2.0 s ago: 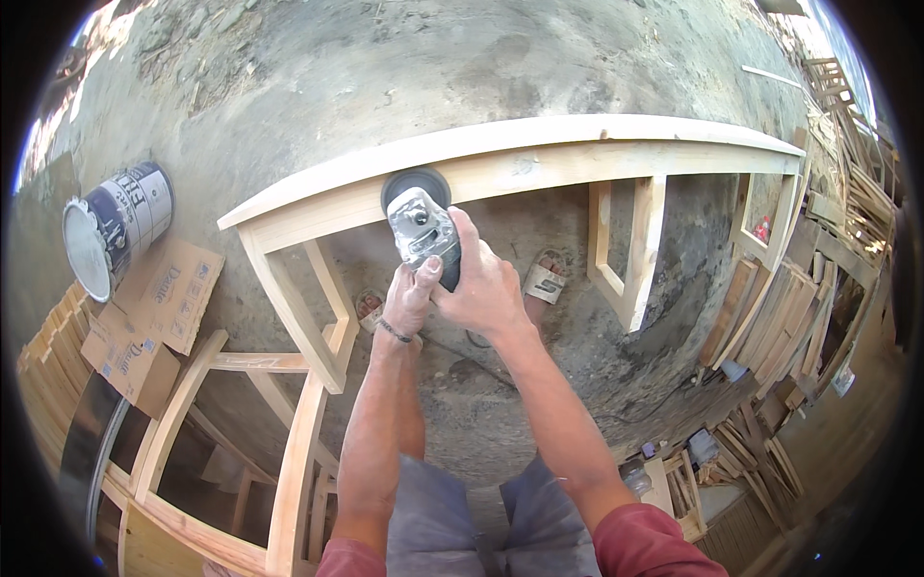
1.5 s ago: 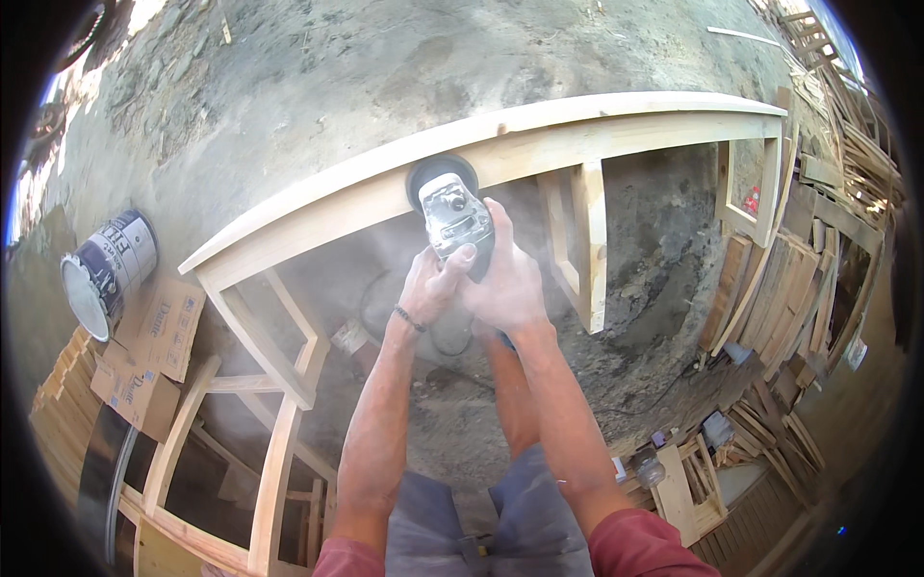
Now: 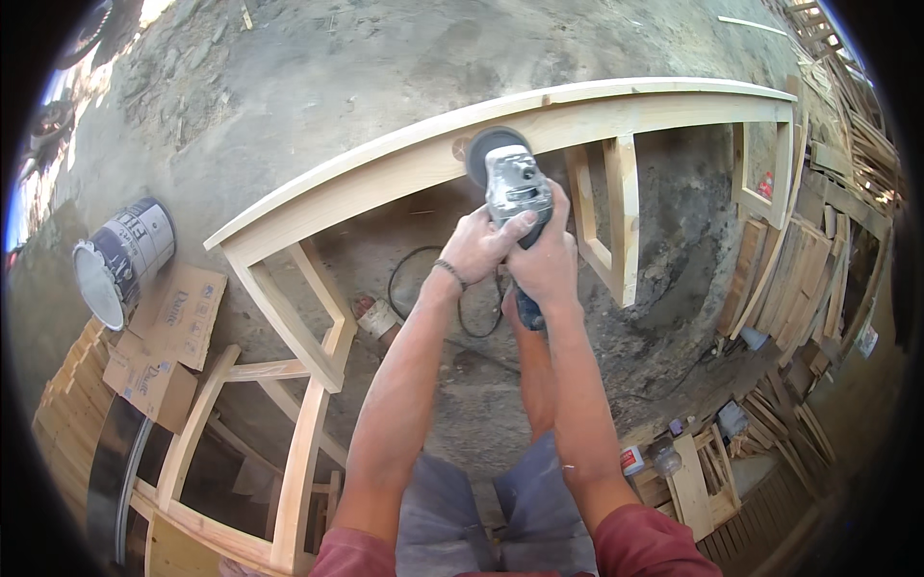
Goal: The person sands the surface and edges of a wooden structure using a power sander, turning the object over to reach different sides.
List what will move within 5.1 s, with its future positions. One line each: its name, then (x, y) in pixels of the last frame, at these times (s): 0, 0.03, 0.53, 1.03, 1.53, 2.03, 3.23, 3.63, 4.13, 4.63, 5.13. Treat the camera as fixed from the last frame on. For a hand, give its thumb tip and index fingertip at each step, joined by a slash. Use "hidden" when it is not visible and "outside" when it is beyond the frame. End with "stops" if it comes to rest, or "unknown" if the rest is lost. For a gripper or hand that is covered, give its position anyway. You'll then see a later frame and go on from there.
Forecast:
corded blue and silver disc sander: (518, 201) (504, 202) (371, 235) (461, 203) (575, 171) (578, 182) (506, 186) (550, 176) (632, 154) (622, 164) (653, 166)
left hand: (531, 216)/(520, 213) (512, 218)/(507, 215) (372, 252)/(393, 230) (470, 217)/(479, 204) (592, 189)/(578, 190) (591, 201)/(575, 194) (520, 202)/(520, 192) (570, 187)/(562, 180) (650, 170)/(631, 173) (644, 180)/(626, 180) (669, 183)/(647, 187)
right hand: (503, 226)/(551, 182) (488, 229)/(537, 183) (372, 269)/(403, 204) (461, 238)/(493, 176) (570, 199)/(605, 155) (569, 208)/(606, 169) (507, 219)/(538, 168) (556, 209)/(577, 159) (633, 181)/(654, 151) (625, 198)/(643, 158) (651, 189)/(671, 164)

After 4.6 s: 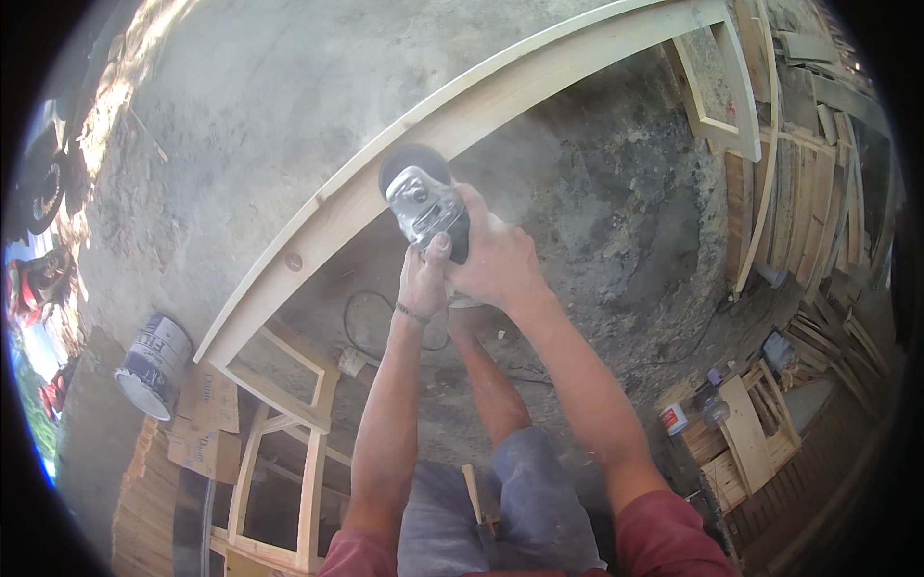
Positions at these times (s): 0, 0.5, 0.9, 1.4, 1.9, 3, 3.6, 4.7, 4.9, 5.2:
corded blue and silver disc sander: (430, 213) (478, 192) (452, 215) (443, 204) (440, 212) (464, 260) (505, 329) (474, 294) (483, 307) (525, 353)
left hand: (446, 230)/(459, 216) (491, 213)/(494, 210) (468, 235)/(474, 226) (457, 220)/(465, 216) (448, 234)/(455, 233) (467, 284)/(454, 281) (509, 351)/(493, 336) (475, 317)/(465, 306) (489, 334)/(474, 321) (528, 376)/(513, 356)
right hand: (443, 251)/(463, 188) (474, 227)/(510, 172) (452, 251)/(487, 191) (443, 236)/(484, 184) (432, 248)/(480, 205) (441, 290)/(496, 265) (484, 343)/(530, 330) (449, 320)/(505, 302) (461, 328)/(515, 315) (496, 361)/(541, 355)

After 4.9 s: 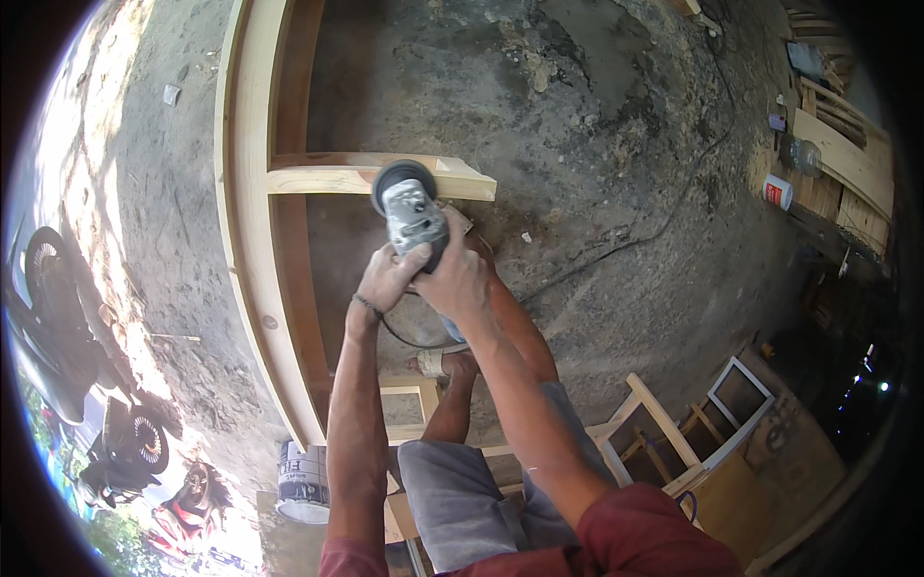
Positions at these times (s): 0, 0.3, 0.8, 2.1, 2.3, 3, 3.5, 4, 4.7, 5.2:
corded blue and silver disc sander: (416, 226) (511, 234) (492, 236) (507, 236) (506, 228) (341, 189) (401, 39) (288, 91) (290, 82) (274, 170)
left hand: (432, 244)/(434, 244) (523, 253)/(509, 246) (502, 255)/(485, 250) (521, 258)/(502, 249) (518, 248)/(495, 240) (356, 203)/(372, 204) (538, 302)/(549, 300) (541, 149)/(538, 143) (290, 70)/(318, 69) (267, 165)/(299, 142)
right hand: (413, 260)/(455, 208) (489, 264)/(535, 223) (466, 266)/(519, 229) (483, 265)/(530, 222) (479, 258)/(526, 218) (345, 211)/(357, 148) (384, 13)/(382, 43) (319, 108)/(259, 68) (304, 84)/(267, 62) (292, 163)/(256, 141)

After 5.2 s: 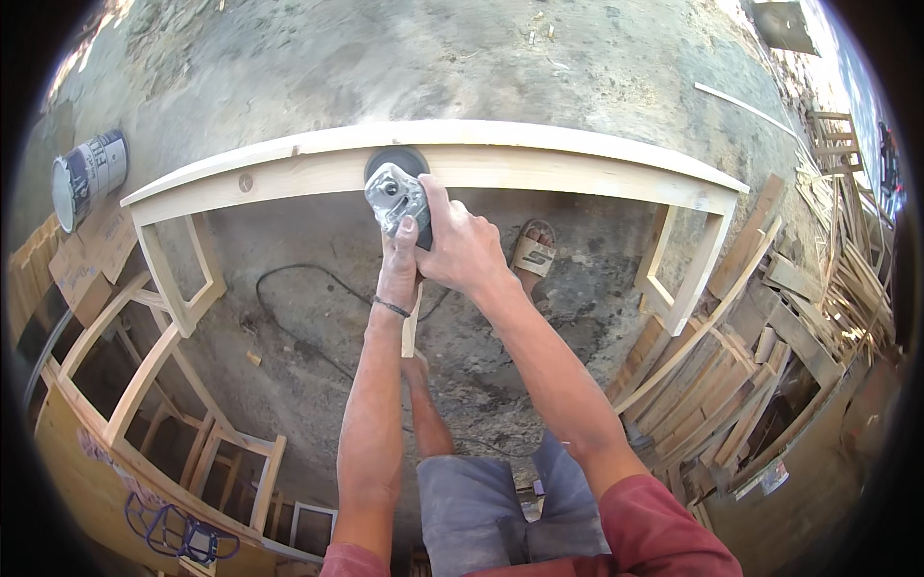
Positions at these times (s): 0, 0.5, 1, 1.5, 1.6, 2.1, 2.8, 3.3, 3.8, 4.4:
corded blue and silver disc sander: (401, 206) (517, 214) (600, 226) (475, 213) (500, 212) (634, 228) (541, 219) (533, 215) (653, 224) (693, 234)
left hand: (408, 218)/(428, 205) (535, 229)/(529, 227) (613, 248)/(585, 235) (486, 234)/(486, 220) (514, 232)/(509, 221) (650, 252)/(628, 244) (552, 237)/(537, 226) (544, 232)/(533, 218) (667, 244)/(646, 236) (702, 255)/(678, 244)
right hand: (410, 240)/(432, 178) (518, 248)/(547, 191) (583, 247)/(623, 217) (478, 245)/(511, 197) (502, 245)/(536, 197) (629, 254)/(659, 224) (544, 253)/(575, 208) (549, 248)/(573, 197) (651, 250)/(675, 217) (689, 254)/(707, 237)

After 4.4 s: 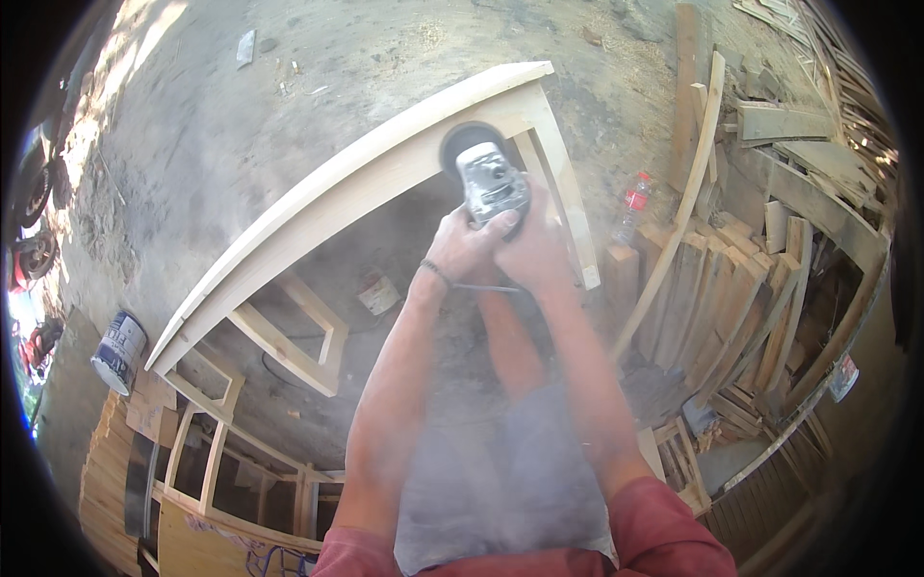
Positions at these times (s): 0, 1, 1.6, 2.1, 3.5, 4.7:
corded blue and silver disc sander: (492, 189) (541, 155) (543, 156) (533, 165) (555, 181) (457, 193)
left hand: (507, 215)/(497, 204) (565, 177)/(549, 174) (565, 176)/(550, 175) (554, 186)/(540, 184) (571, 205)/(551, 200) (473, 209)/(474, 192)
right hand: (483, 225)/(523, 177) (539, 188)/(573, 141) (542, 189)/(577, 142) (537, 201)/(567, 154) (549, 208)/(587, 172) (478, 229)/(494, 164)

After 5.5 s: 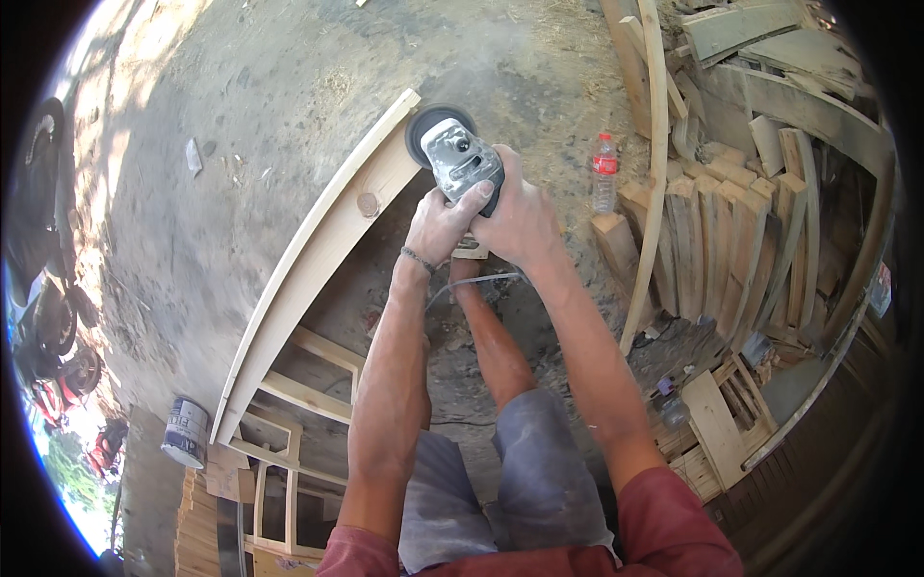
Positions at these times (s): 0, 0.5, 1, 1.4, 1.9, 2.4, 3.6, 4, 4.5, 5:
corded blue and silver disc sander: (465, 169) (406, 231) (494, 254) (535, 284) (541, 275) (453, 189) (478, 300) (454, 224) (438, 187) (426, 184)
left hand: (484, 188)/(480, 188) (431, 245)/(433, 231) (372, 199)/(330, 166) (345, 246)/(309, 185) (340, 242)/(304, 185) (339, 241)/(299, 184) (339, 242)/(293, 178) (347, 241)/(303, 176) (341, 244)/(296, 180) (344, 245)/(297, 181)
right hand: (468, 205)/(497, 150) (424, 266)/(450, 207) (472, 276)/(524, 242) (512, 296)/(558, 279) (521, 276)/(561, 272) (427, 216)/(487, 200) (459, 316)/(507, 290) (436, 220)/(482, 214) (424, 174)/(474, 175) (410, 173)/(460, 169)

